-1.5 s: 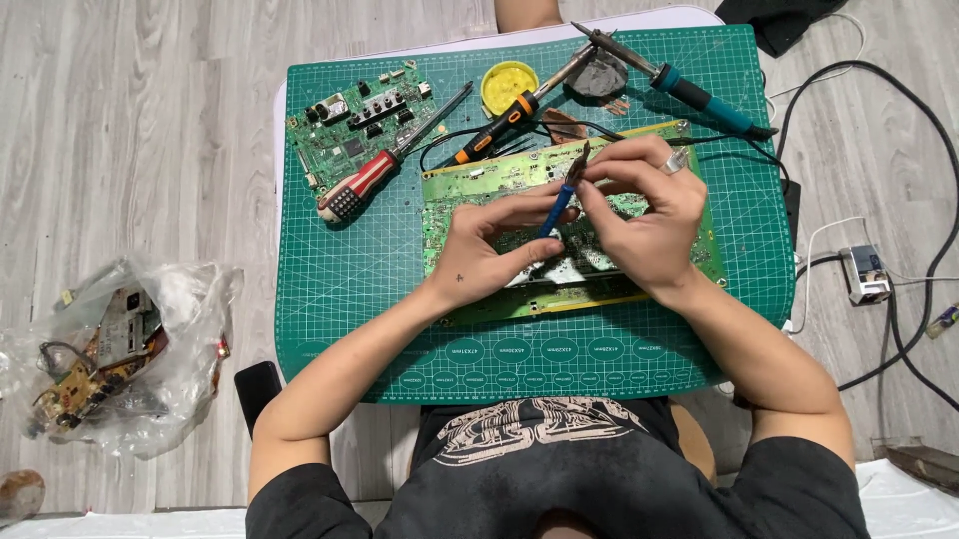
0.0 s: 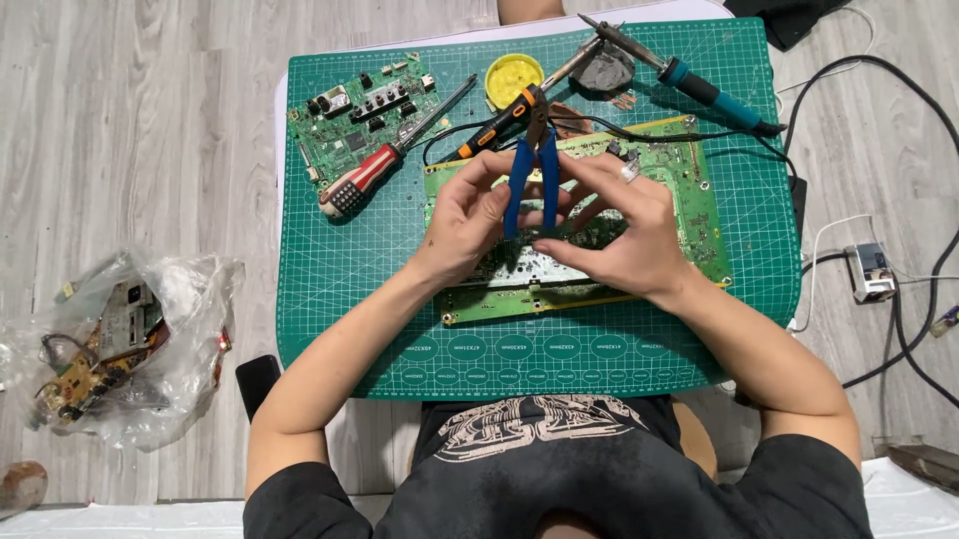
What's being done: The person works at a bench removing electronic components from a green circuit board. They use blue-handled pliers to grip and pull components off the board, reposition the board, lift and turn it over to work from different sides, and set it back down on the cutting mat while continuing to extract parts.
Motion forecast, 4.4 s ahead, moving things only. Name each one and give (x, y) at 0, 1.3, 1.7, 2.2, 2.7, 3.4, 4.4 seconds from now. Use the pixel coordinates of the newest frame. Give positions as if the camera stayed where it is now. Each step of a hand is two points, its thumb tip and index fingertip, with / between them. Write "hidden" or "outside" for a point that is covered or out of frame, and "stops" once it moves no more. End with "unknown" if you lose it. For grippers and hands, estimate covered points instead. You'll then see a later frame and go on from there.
blue-handled pliers: (535, 162) (611, 146) (608, 147) (601, 153) (604, 153) (599, 158) (541, 203)
left hand: (512, 178)/(535, 167) (470, 155)/(473, 146) (477, 160)/(475, 150) (483, 161)/(481, 147) (470, 158)/(478, 147) (454, 155)/(456, 134) (532, 202)/(547, 218)
right hand: (535, 239)/(553, 150) (598, 186)/(625, 114) (593, 188)/(624, 113) (593, 185)/(614, 118) (595, 187)/(615, 132) (587, 182)/(617, 139) (544, 222)/(536, 193)

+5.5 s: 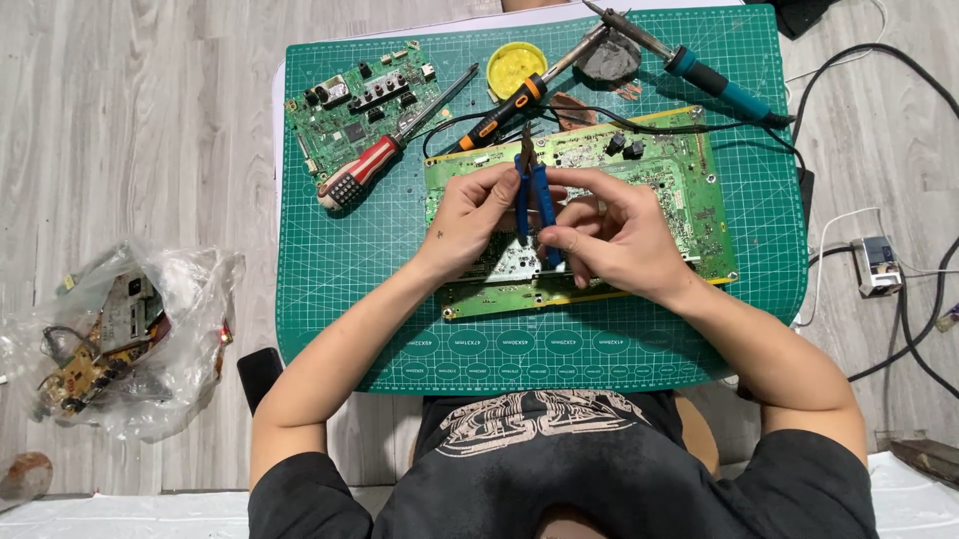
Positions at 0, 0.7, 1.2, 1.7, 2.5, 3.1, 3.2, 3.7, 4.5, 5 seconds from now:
blue-handled pliers: (532, 187) (532, 175) (539, 176) (517, 182) (527, 186) (556, 210) (556, 212) (555, 214) (549, 216) (549, 225)
left hand: (518, 166)/(549, 159) (516, 163)/(539, 151) (525, 176)/(543, 159) (514, 194)/(549, 139) (496, 191)/(546, 162) (569, 254)/(573, 173) (573, 260)/(566, 170) (570, 247)/(568, 182) (560, 224)/(575, 217) (560, 222)/(564, 241)
right hand: (548, 238)/(540, 172) (550, 223)/(538, 170) (554, 222)/(546, 167) (522, 252)/(568, 174) (515, 258)/(559, 177) (569, 208)/(580, 188) (570, 209)/(579, 196) (580, 210)/(588, 202) (565, 198)/(573, 196) (566, 213)/(576, 214)

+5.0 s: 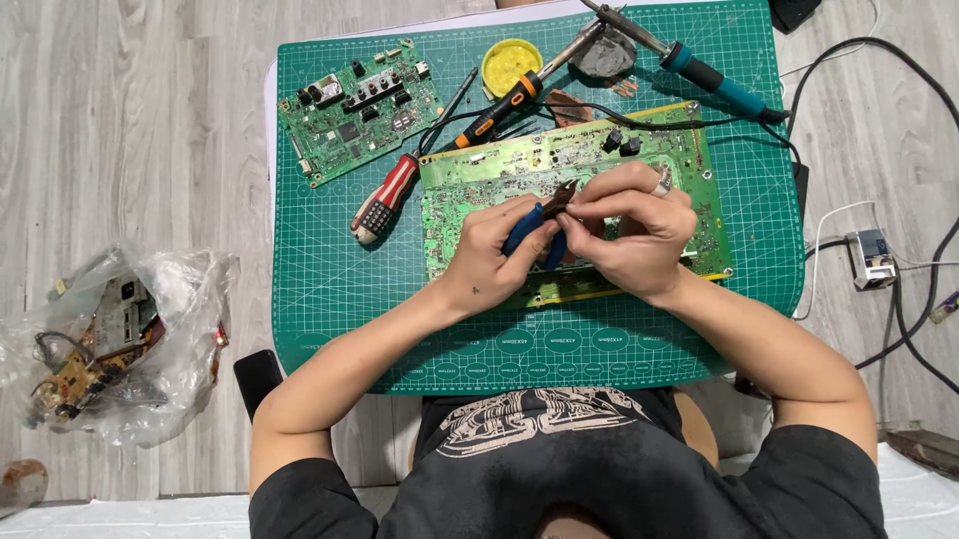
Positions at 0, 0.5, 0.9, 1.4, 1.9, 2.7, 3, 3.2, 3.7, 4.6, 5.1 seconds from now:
blue-handled pliers: (542, 222) (541, 222) (547, 214) (536, 218) (524, 224) (530, 208) (530, 207) (529, 205) (531, 208) (535, 210) (538, 211)
left hand: (553, 219)/(558, 238) (549, 218)/(566, 222) (525, 215)/(566, 213) (520, 207)/(567, 199) (526, 197)/(562, 197) (553, 230)/(547, 142) (554, 231)/(546, 142) (551, 233)/(545, 142) (558, 235)/(555, 150) (558, 234)/(556, 161) (558, 233)/(556, 160)
right hand: (560, 209)/(570, 210) (557, 210)/(570, 213) (574, 195)/(576, 185) (573, 205)/(581, 195) (557, 240)/(564, 247) (565, 224)/(575, 230) (566, 218)/(576, 221) (570, 212)/(585, 220) (566, 211)/(589, 221) stops

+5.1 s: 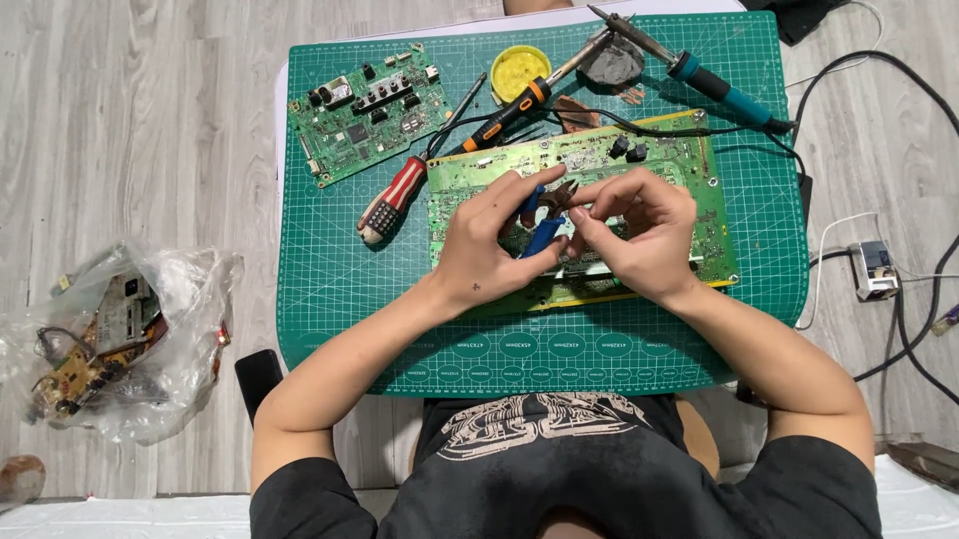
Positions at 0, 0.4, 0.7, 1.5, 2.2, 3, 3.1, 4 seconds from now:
blue-handled pliers: (547, 216) (545, 213) (546, 212) (533, 192) (570, 204) (633, 147) (628, 154) (589, 184)
left hand: (565, 238)/(566, 166) (563, 235)/(565, 160) (564, 235)/(569, 161) (556, 214)/(542, 147) (561, 229)/(564, 189) (426, 151)/(429, 142) (431, 159)/(430, 146) (498, 164)/(505, 141)
right hand: (575, 210)/(598, 222) (576, 206)/(597, 216) (575, 203)/(598, 215) (559, 215)/(580, 194) (534, 241)/(563, 176) (642, 179)/(630, 108) (633, 173)/(622, 107) (598, 195)/(580, 149)

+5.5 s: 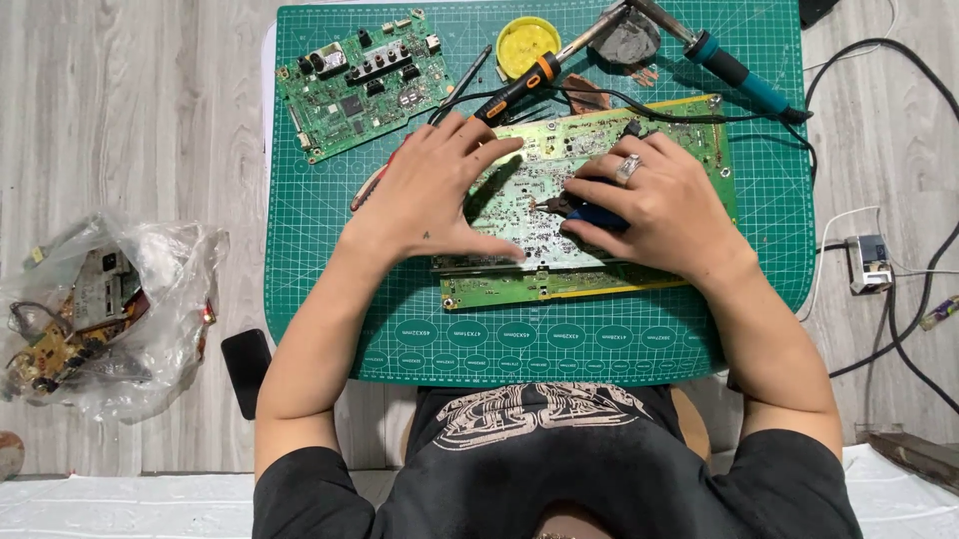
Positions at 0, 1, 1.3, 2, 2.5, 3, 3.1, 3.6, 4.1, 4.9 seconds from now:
blue-handled pliers: (581, 211) (576, 209) (576, 208) (567, 216) (566, 217) (574, 241) (598, 210) (568, 199) stops
large green circuit board, solder side up: (560, 211) (558, 206) (558, 207) (558, 207) (559, 202) (562, 191) stops
left hand: (528, 253)/(517, 144) (507, 271)/(537, 123) (508, 274)/(538, 125) (509, 274)/(539, 124) (510, 271)/(535, 121) (509, 256)/(524, 113) (509, 257)/(523, 118) (508, 251)/(536, 111) stops
right hand: (562, 218)/(569, 190) (561, 210)/(570, 198) (556, 212)/(565, 188) (550, 222)/(566, 206) (549, 222)/(572, 214) (560, 240)/(580, 237) (573, 211)/(597, 205) (557, 207)/(583, 203) (559, 206)/(584, 206) (557, 203)/(576, 201)

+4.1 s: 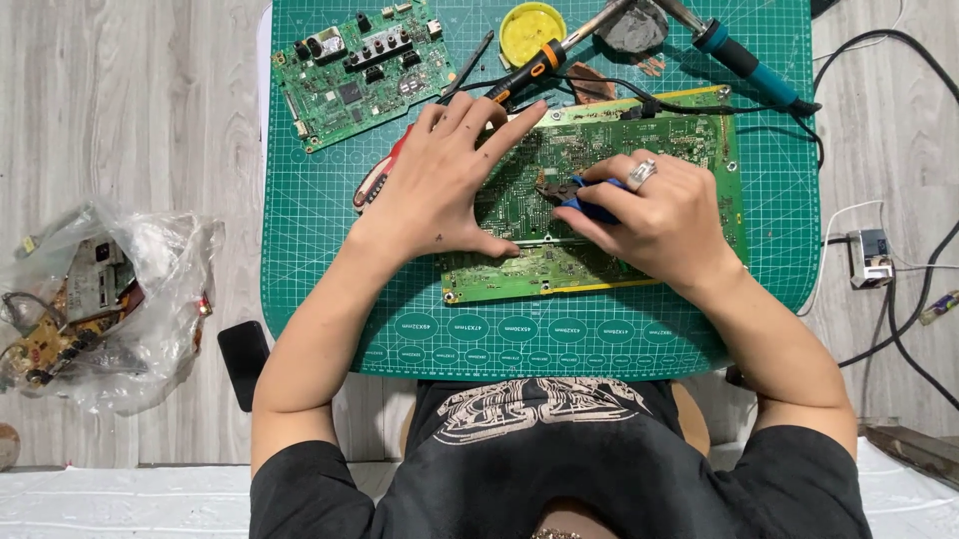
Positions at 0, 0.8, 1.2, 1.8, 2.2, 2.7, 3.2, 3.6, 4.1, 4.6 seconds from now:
blue-handled pliers: (578, 195) (575, 193) (586, 204) (573, 195) (589, 203) (601, 191) (609, 174) (608, 174) (623, 165) (630, 159)
large green circuit board, solder side up: (568, 181) (568, 181) (568, 178) (568, 181) (566, 180) (562, 175) (549, 166) stops
small green circuit board with connectors: (363, 73) (363, 73) (363, 73) (363, 73) (363, 73) (363, 73) (363, 73) (362, 67) (332, 31) (286, 11)
left hand: (511, 243)/(543, 99) (511, 248)/(541, 99) (511, 244)/(541, 95) (512, 247)/(540, 98) (514, 244)/(536, 96) (502, 242)/(529, 90) (360, 66)/(367, 35) (366, 78)/(363, 31) (339, 40)/outside (282, 12)/outside
right hand: (564, 198)/(589, 198) (562, 196)/(582, 194) (567, 208)/(588, 202) (558, 199)/(586, 199) (572, 212)/(593, 204) (583, 197)/(601, 184) (586, 174)/(609, 168) (584, 175)/(609, 170) (595, 171)/(621, 165) (603, 168)/(632, 159)

